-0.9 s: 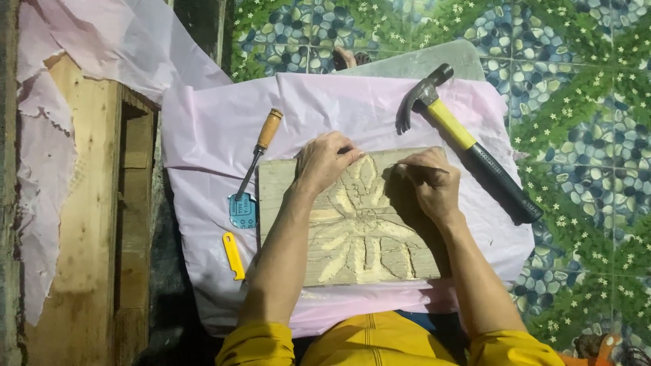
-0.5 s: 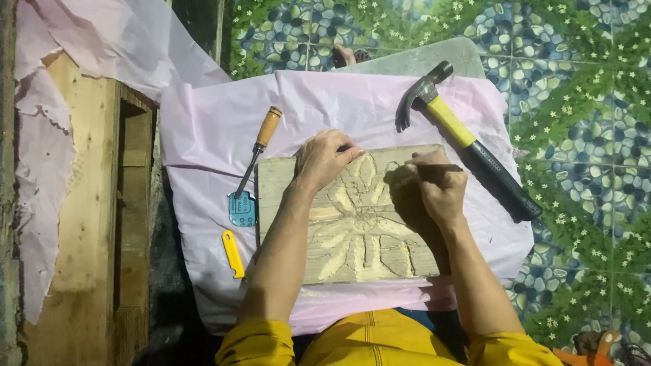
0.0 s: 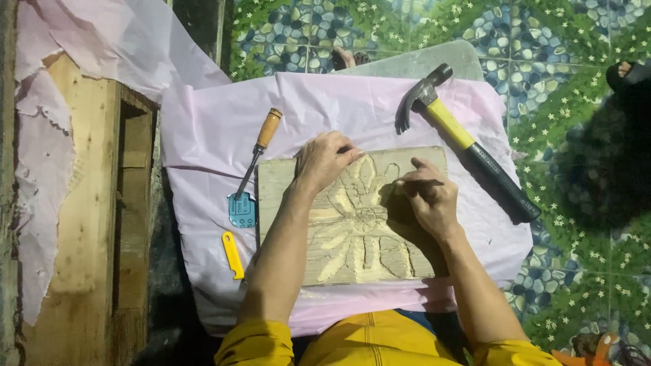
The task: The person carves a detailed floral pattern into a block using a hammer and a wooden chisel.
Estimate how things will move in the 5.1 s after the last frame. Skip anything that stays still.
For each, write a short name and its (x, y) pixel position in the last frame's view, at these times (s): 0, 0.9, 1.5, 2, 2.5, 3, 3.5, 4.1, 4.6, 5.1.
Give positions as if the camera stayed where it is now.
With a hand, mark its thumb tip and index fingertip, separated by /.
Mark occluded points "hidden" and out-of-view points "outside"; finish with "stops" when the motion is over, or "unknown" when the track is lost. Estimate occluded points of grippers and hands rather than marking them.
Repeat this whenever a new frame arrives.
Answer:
slim brown-handled carving tool: (420, 182) (428, 160) (420, 160) (426, 159) (424, 156) (422, 160) (434, 163) (429, 178) (431, 177) (435, 179)
right hand: (399, 179)/(401, 182) (402, 164)/(403, 167) (390, 168)/(393, 171) (398, 161)/(399, 165) (398, 160)/(401, 166) (394, 163)/(395, 164) (406, 161)/(406, 162) (407, 176)/(409, 181) (407, 174)/(406, 175) (408, 173)/(406, 174)

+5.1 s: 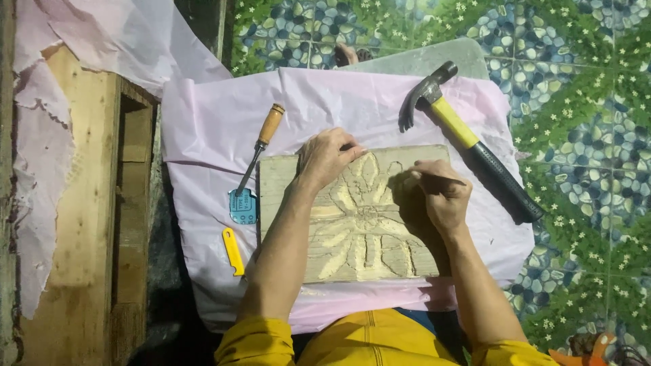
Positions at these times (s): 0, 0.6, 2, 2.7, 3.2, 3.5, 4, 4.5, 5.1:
slim brown-handled carving tool: (437, 177) (431, 174) (425, 191) (431, 188) (446, 191) (430, 191) (432, 196) (433, 188) (415, 206)
right hand: (410, 171)/(408, 172) (410, 169)/(409, 171) (405, 185)/(404, 182) (404, 186)/(402, 185) (420, 188)/(420, 186) (408, 186)/(407, 183) (410, 191)/(408, 189) (408, 185)/(408, 183) (395, 198)/(394, 197)

